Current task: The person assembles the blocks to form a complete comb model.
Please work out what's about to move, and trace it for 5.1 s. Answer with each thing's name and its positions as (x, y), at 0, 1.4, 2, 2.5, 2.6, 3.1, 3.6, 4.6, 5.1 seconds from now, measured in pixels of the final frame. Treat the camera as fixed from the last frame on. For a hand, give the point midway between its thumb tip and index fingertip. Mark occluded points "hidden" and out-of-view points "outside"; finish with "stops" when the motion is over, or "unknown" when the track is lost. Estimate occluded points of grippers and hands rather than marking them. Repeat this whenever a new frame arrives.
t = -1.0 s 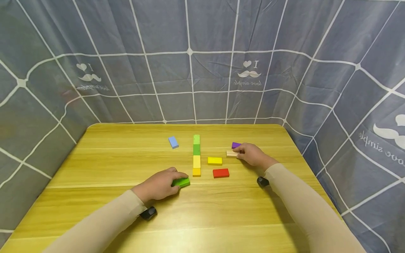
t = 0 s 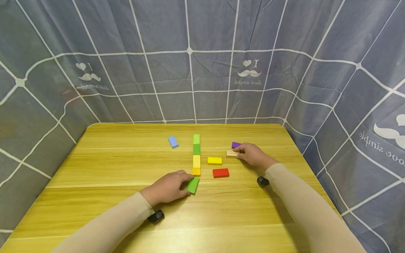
left hand: (190, 185) (193, 185) (193, 183) (193, 183) (193, 183) (193, 183) (192, 177) (170, 143) (170, 142)

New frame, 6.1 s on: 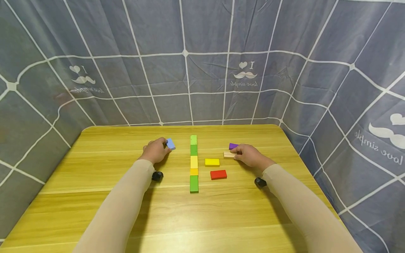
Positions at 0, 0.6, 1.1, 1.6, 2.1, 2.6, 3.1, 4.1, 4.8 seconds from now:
light blue block: (170, 144) (171, 144) (169, 143) (174, 165) (184, 195) (190, 207) (193, 203) stops
left hand: (167, 146) (166, 145) (165, 145) (170, 167) (179, 196) (184, 208) (189, 207) (193, 201) (195, 196)

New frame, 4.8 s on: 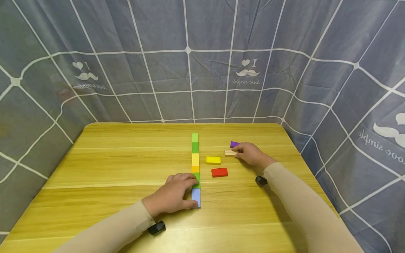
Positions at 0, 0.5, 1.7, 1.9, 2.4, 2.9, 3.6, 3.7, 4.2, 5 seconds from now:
natural wood block: (231, 153) (231, 153) (213, 137) (209, 136) (207, 137) stops
right hand: (231, 153) (231, 152) (214, 136) (210, 135) (206, 136) (205, 135) (205, 136) (206, 139) (212, 160) (214, 163)

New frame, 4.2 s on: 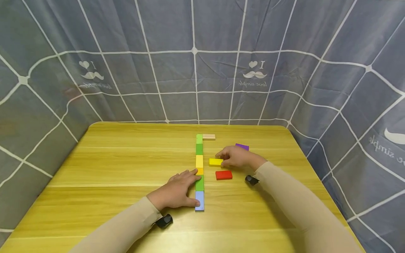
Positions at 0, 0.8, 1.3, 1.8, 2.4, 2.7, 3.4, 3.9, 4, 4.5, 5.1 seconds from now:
bright yellow block: (216, 162) (217, 163) (216, 153) (213, 145) stops
right hand: (216, 161) (217, 164) (216, 153) (213, 145) (210, 144) (210, 144) (210, 145) (216, 141) (222, 140) (241, 149) (242, 148)

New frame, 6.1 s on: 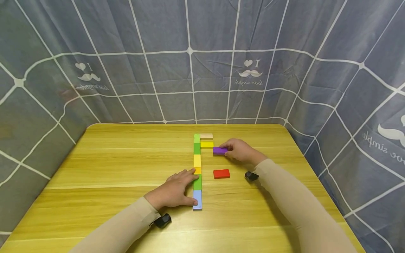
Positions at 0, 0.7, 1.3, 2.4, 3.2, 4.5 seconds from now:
purple block: (220, 150) (208, 155) stops
red block: (221, 174) (221, 174) (221, 174) (222, 174) (214, 168) hidden
right hand: (220, 151) (208, 155) (207, 156) (221, 174) (213, 169) unknown

